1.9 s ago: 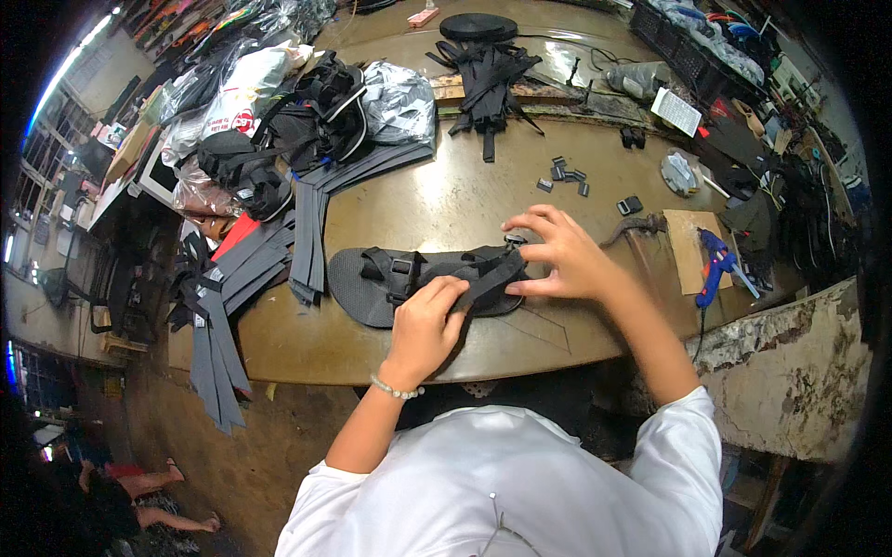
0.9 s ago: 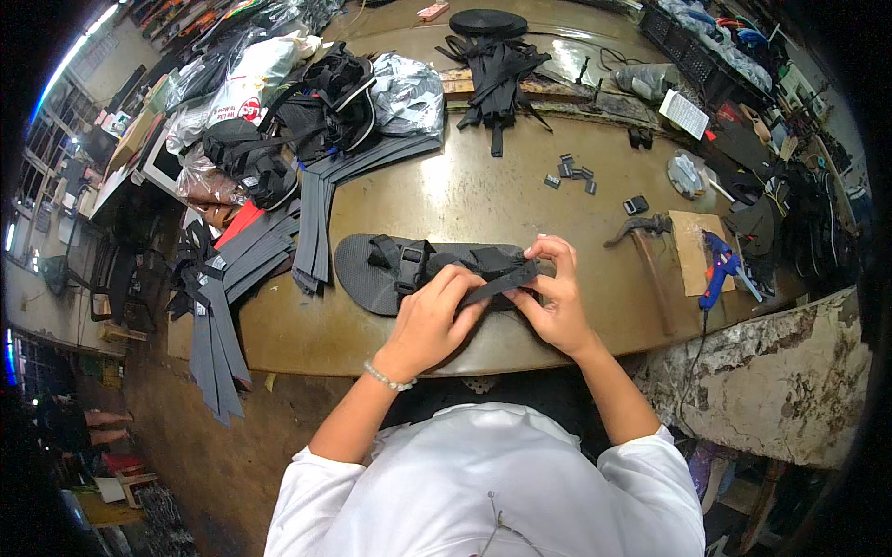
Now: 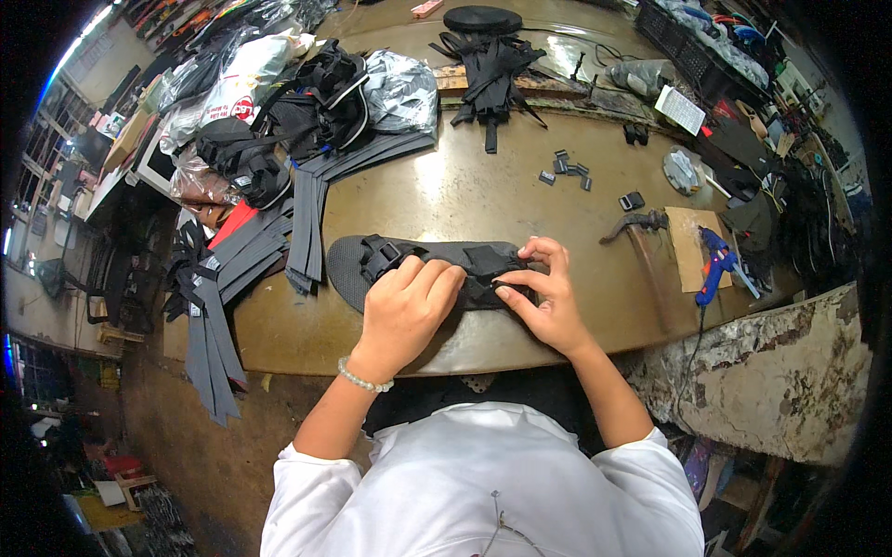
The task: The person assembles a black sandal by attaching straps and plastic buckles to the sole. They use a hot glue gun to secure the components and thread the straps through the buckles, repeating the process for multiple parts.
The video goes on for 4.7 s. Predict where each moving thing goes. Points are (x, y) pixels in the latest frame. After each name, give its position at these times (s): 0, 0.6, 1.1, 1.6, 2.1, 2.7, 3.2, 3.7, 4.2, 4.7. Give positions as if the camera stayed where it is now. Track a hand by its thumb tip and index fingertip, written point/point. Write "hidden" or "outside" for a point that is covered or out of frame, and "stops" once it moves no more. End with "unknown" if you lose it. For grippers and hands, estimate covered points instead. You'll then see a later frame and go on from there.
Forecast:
black webbing strap: (471, 290) (479, 288) (480, 285) (483, 281) (488, 284) (487, 280) (488, 261) stops
left hand: (453, 284)/(455, 274) (469, 298)/(463, 281) (473, 299)/(473, 275) (475, 301)/(474, 282) (474, 302)/(474, 287) (472, 291)/(483, 269) (477, 283)/(475, 254) (478, 272)/(473, 251) (473, 269)/(473, 254) (469, 265)/(473, 248)
right hand: (500, 296)/(502, 282) (498, 294)/(500, 281) (498, 293)/(497, 279) (491, 293)/(493, 273) (493, 299)/(495, 275) (495, 285)/(492, 264) (496, 269)/(500, 250) (496, 265)/(496, 246) stops

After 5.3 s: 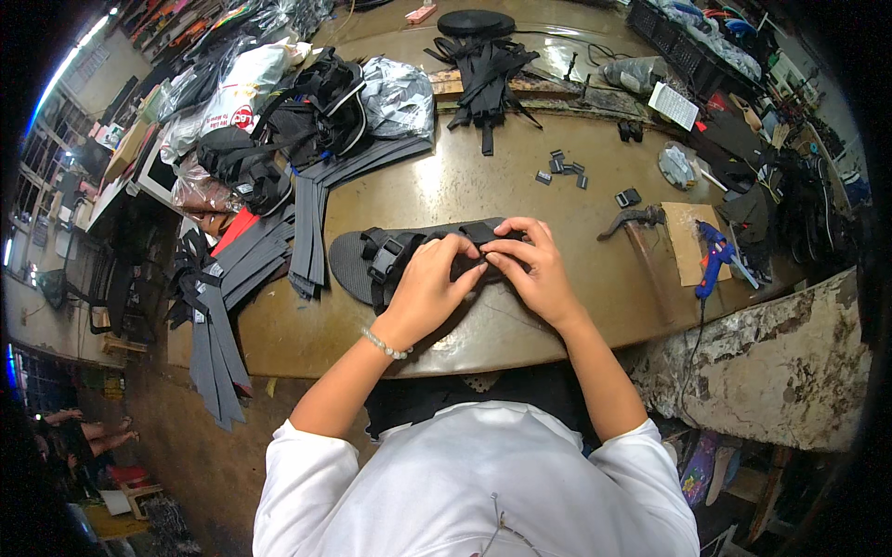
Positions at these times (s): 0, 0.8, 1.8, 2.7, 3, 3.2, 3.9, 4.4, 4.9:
black sandal: (429, 259) (428, 252) (441, 254) (441, 242) (438, 249) (441, 251) (438, 263) stops
black webbing strap: (482, 258) (528, 281) (515, 291) (529, 239) (537, 255) (538, 257) (477, 260) (466, 258) (463, 253)
left hand: (480, 272)/(468, 252) (468, 283)/(478, 249) (478, 261)/(456, 255) (471, 257)/(472, 243) (462, 264)/(467, 241) (444, 269)/(458, 242) (442, 256)/(451, 226) stops
right hand: (492, 261)/(489, 249) (565, 320)/(562, 308) (512, 270)/(509, 286) (514, 238)/(522, 240) (565, 244)/(566, 248) (668, 243)/(615, 267) (458, 235)/(452, 229) (450, 244)/(452, 237) (454, 238)/(452, 229)

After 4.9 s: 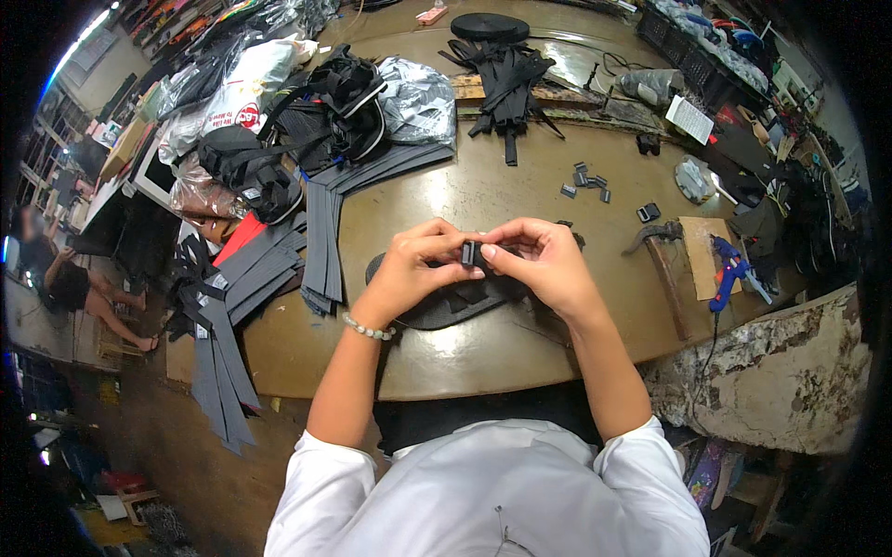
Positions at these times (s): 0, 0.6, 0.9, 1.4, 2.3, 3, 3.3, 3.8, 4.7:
black webbing strap: (495, 270) (492, 280) (474, 269) (480, 275) (506, 276) (506, 335) (518, 357) (506, 324) (502, 327)
blue hot glue gun: (732, 266) (732, 266) (732, 266) (732, 266) (732, 266) (732, 266) (732, 266) (726, 257) (603, 337)
left hand: (471, 275)/(480, 241) (468, 277)/(482, 239) (475, 285)/(490, 245) (471, 288)/(481, 265) (490, 284)/(460, 275) (528, 349)/(528, 318) (542, 369)/(543, 354) (506, 298)/(504, 288) (518, 293)/(513, 282)
right hand: (486, 255)/(482, 245) (481, 265)/(475, 255) (493, 267)/(486, 245) (478, 292)/(490, 292) (553, 257)/(552, 266) (573, 297)/(567, 282) (605, 345)/(613, 310) (711, 261)/(728, 257) (574, 359)/(622, 329)

